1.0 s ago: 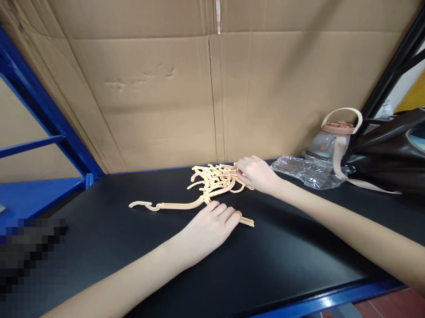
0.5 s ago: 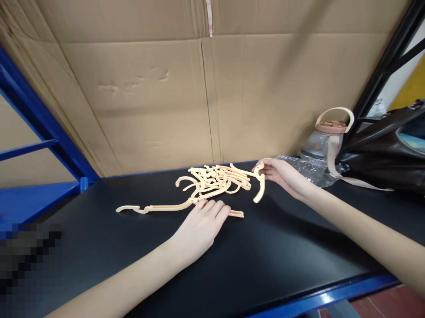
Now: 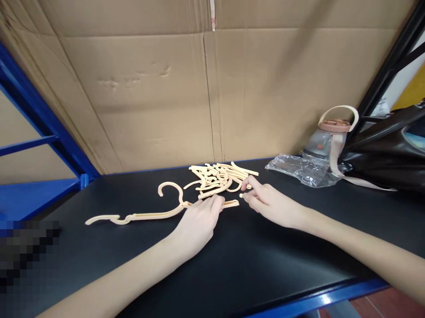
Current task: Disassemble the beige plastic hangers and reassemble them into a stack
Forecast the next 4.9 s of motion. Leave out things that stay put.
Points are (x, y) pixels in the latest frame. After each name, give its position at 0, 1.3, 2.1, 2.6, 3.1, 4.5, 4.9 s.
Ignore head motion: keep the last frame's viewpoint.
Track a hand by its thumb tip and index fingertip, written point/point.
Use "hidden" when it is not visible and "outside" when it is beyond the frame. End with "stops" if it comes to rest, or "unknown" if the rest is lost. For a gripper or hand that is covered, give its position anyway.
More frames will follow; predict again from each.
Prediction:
beige plastic hanger: (183, 206) (181, 210) (180, 211) (183, 208) (182, 204) (214, 137) (228, 138)
beige notched hanger end piece: (247, 193) (241, 197) (242, 201) (248, 204) (252, 204) (267, 171) (280, 165)
left hand: (214, 209)/(220, 213) (215, 208)/(225, 204) (215, 213)/(228, 209) (217, 213)/(231, 210) (214, 213)/(236, 206) (188, 174)/(206, 184) (128, 160)/(151, 161)
right hand: (244, 194)/(244, 194) (250, 202)/(245, 206) (250, 206)/(249, 210) (245, 208)/(249, 213) (244, 211)/(246, 212) (257, 171)/(258, 182) (270, 163)/(275, 172)

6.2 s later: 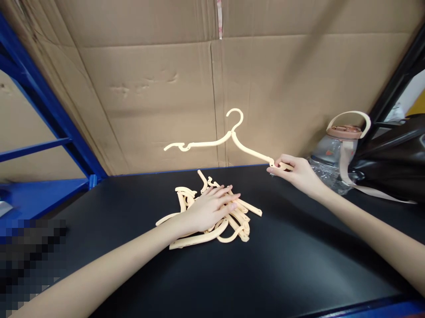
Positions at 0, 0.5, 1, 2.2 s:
beige plastic hanger: (232, 133) (217, 150) (213, 167) (219, 177)
beige notched hanger end piece: (282, 165) (260, 170) (255, 175) (265, 184)
pile of beige hanger parts: (210, 215) (210, 221) (209, 230) (207, 228)
beige hanger hook: hidden (230, 243) (233, 254) (233, 254)
beige hanger arm piece: (198, 239) (196, 246) (194, 259) (194, 259)
left hand: (236, 206)/(240, 197) (217, 194)/(216, 190) (204, 195)/(205, 187) (172, 189)/(172, 189)
right hand: (268, 169)/(278, 172) (249, 173)/(262, 175) (247, 179)/(256, 179) (256, 188)/(268, 181)

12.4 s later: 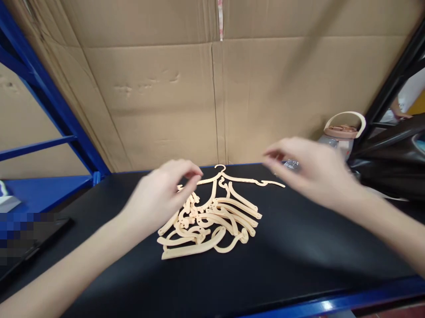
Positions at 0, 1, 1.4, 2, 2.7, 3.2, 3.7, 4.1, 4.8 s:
beige hanger hook: (231, 244) (231, 244) (231, 244) (231, 244) (231, 244) (231, 244) (235, 227) (249, 172) (257, 179)
beige hanger arm piece: (195, 249) (195, 249) (195, 249) (195, 249) (195, 249) (195, 249) (195, 249) (195, 249) (221, 240)
left hand: (201, 181)/(202, 182) (208, 188)/(208, 188) (208, 188)/(207, 189) (215, 193)/(206, 198) (201, 178)/(195, 183) (198, 218)/(190, 220) (209, 259)/(196, 248) (216, 228)/(207, 233) (222, 248)/(208, 247)

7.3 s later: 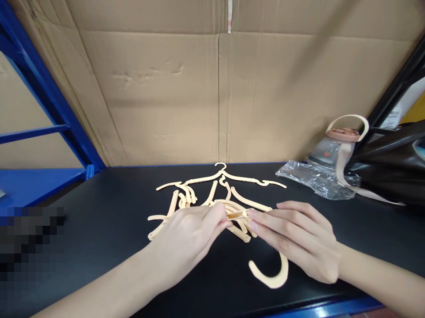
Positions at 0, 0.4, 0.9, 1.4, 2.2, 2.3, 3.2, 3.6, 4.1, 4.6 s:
beige hanger hook: (272, 274) (268, 276) (264, 268) (267, 231) (234, 183) (221, 173) (215, 170) (217, 172) (227, 184) (232, 190)
beige hanger arm piece: (222, 217) (222, 217) (219, 216) (197, 213) (184, 205) (174, 198) (195, 220) (198, 224) (198, 234) (201, 236)
beige hanger arm piece: (250, 202) (250, 202) (250, 202) (250, 202) (250, 202) (250, 202) (246, 207) (253, 209) (254, 213) (253, 220)
left hand: (225, 221)/(219, 230) (223, 222)/(227, 229) (217, 220)/(224, 225) (218, 214)/(219, 216) (218, 203)/(213, 210) (211, 193)/(205, 200) (220, 200)/(220, 201) (221, 197)/(227, 190) (229, 205)/(234, 207) (233, 221)/(237, 219)
right hand: (273, 236)/(248, 232) (271, 241)/(246, 232) (257, 236)/(244, 225) (255, 218)/(241, 216) (253, 192)/(246, 186) (253, 192)/(249, 189) (249, 211)/(235, 202) (250, 209)/(241, 207) (247, 219)/(251, 219) (243, 225)/(248, 228)

